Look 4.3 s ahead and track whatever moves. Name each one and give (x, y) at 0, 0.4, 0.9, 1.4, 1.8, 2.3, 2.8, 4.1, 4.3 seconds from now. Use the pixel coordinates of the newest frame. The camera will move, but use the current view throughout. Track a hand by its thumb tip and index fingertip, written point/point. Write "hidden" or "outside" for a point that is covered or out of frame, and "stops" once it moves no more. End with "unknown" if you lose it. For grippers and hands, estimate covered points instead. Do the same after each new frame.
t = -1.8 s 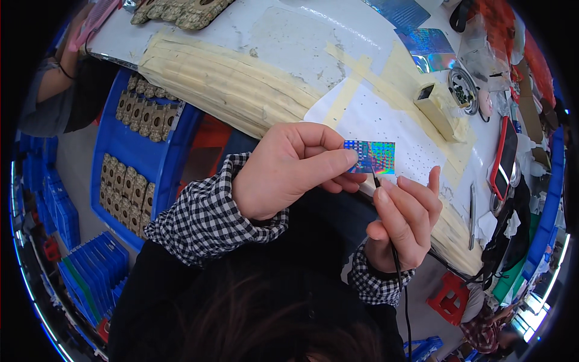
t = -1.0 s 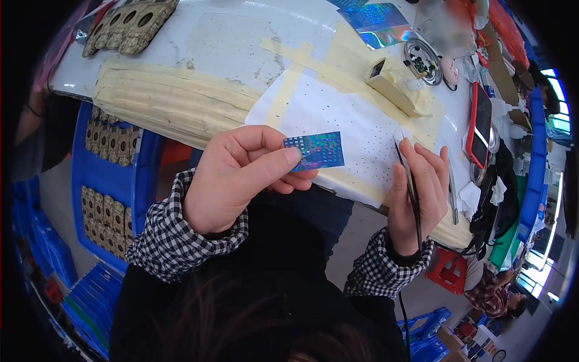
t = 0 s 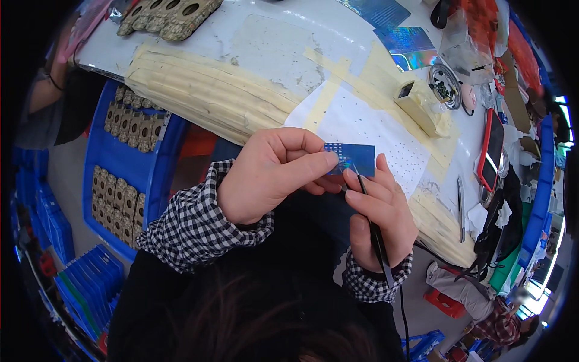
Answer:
black tweezers: (375, 226) (382, 226) (382, 225) (378, 226) (376, 229) (377, 230) (396, 232) (389, 234) (385, 228)
left hand: (329, 156)/(335, 163) (332, 157)/(337, 166) (332, 164)/(336, 171) (333, 163)/(334, 171) (334, 163)/(332, 173) (332, 160)/(333, 171) (330, 157)/(329, 172) (331, 165)/(329, 177) (329, 167)/(333, 173)
right hand: (351, 208)/(350, 193) (362, 203)/(362, 187) (363, 204)/(362, 184) (358, 204)/(355, 189) (358, 203)/(352, 188) (354, 207)/(355, 187) (370, 223)/(397, 185) (369, 213)/(375, 198) (365, 205)/(374, 186)

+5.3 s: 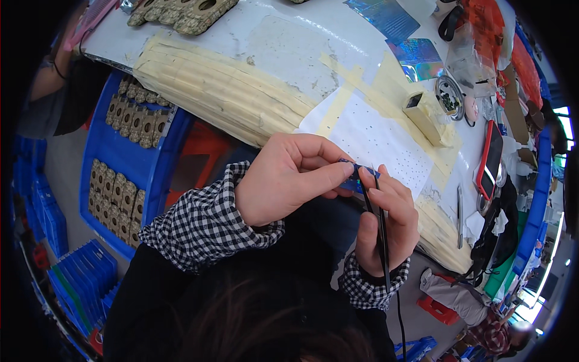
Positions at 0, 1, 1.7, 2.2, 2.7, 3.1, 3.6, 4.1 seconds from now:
black tweezers: (380, 230) (384, 233) (385, 232) (376, 230) (361, 232) (362, 232) (376, 234) (393, 250)
right hand: (363, 208)/(373, 191) (366, 202)/(372, 185) (367, 203)/(371, 187) (358, 204)/(365, 190) (332, 210)/(353, 177) (330, 216)/(345, 185) (343, 234)/(359, 190) (378, 230)/(393, 209)

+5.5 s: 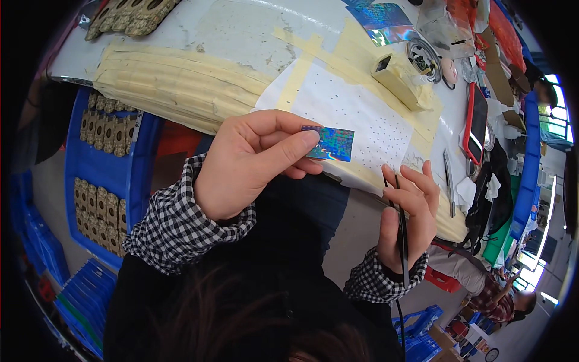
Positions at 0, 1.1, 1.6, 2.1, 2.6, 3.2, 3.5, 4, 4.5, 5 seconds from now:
black tweezers: (401, 230) (361, 210) (361, 209) (362, 209) (352, 208) (358, 212) (351, 210) (349, 210) (351, 209) (400, 214)
right hand: (387, 203)/(389, 192) (334, 179)/(339, 156) (335, 179)/(338, 156) (332, 180)/(337, 156) (320, 188)/(331, 159) (323, 190)/(337, 152) (318, 188)/(325, 160) (316, 187)/(323, 158) (316, 188)/(323, 160) (382, 189)/(402, 166)

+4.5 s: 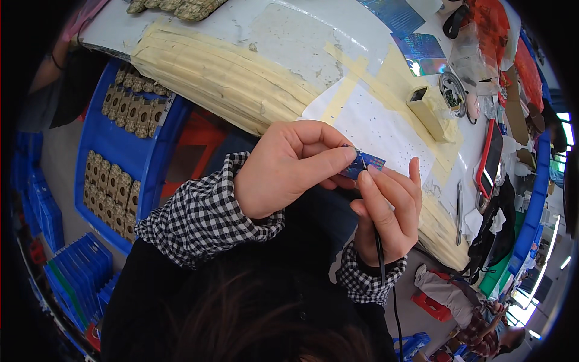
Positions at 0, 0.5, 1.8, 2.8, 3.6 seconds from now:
black tweezers: (375, 224) (414, 235) (391, 247) (379, 225) (377, 226)
right hand: (346, 201)/(358, 176) (401, 210)/(422, 190) (369, 223)/(376, 212) (358, 197)/(370, 173) (349, 202)/(370, 172)

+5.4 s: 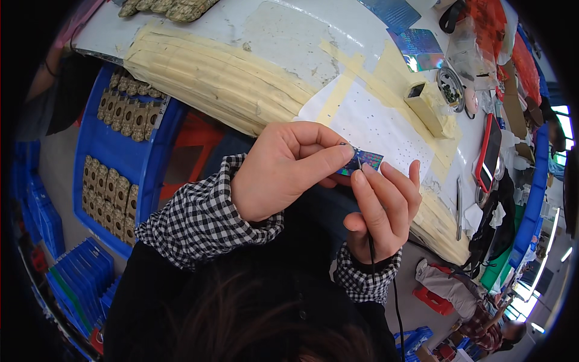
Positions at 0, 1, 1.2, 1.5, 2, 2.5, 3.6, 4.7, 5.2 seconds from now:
small blue holographic sticker sheet: (359, 163) (362, 164) (359, 166) (358, 167) (358, 168) (357, 168) (359, 170) (352, 172) (358, 163)
black tweezers: hidden (383, 229) (404, 232) (407, 230) (406, 231) (419, 250) (418, 239) (379, 268) (415, 248)

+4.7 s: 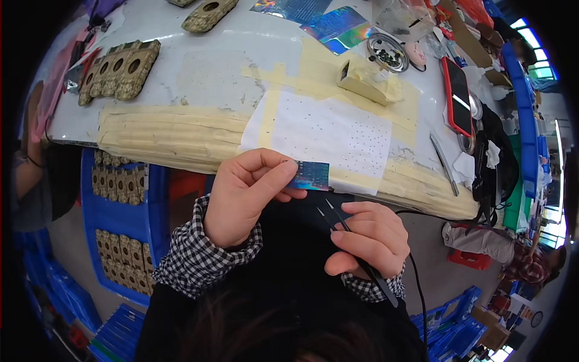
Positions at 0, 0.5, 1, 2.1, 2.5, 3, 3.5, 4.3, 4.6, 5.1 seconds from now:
small blue holographic sticker sheet: (307, 175) (311, 164) (318, 166) (310, 171) stops
black tweezers: (359, 255) (390, 225) (353, 227) (354, 217) (352, 221) (349, 217) (349, 220) (349, 226) hidden hidden
left hand: (288, 166)/(294, 168) (294, 168)/(299, 159) stops
right hand: (319, 275)/(337, 236) (378, 269)/(366, 200) (324, 262)/(331, 194) (320, 207)/(326, 180) (314, 221)/(325, 185) (316, 224)/(325, 182) unknown

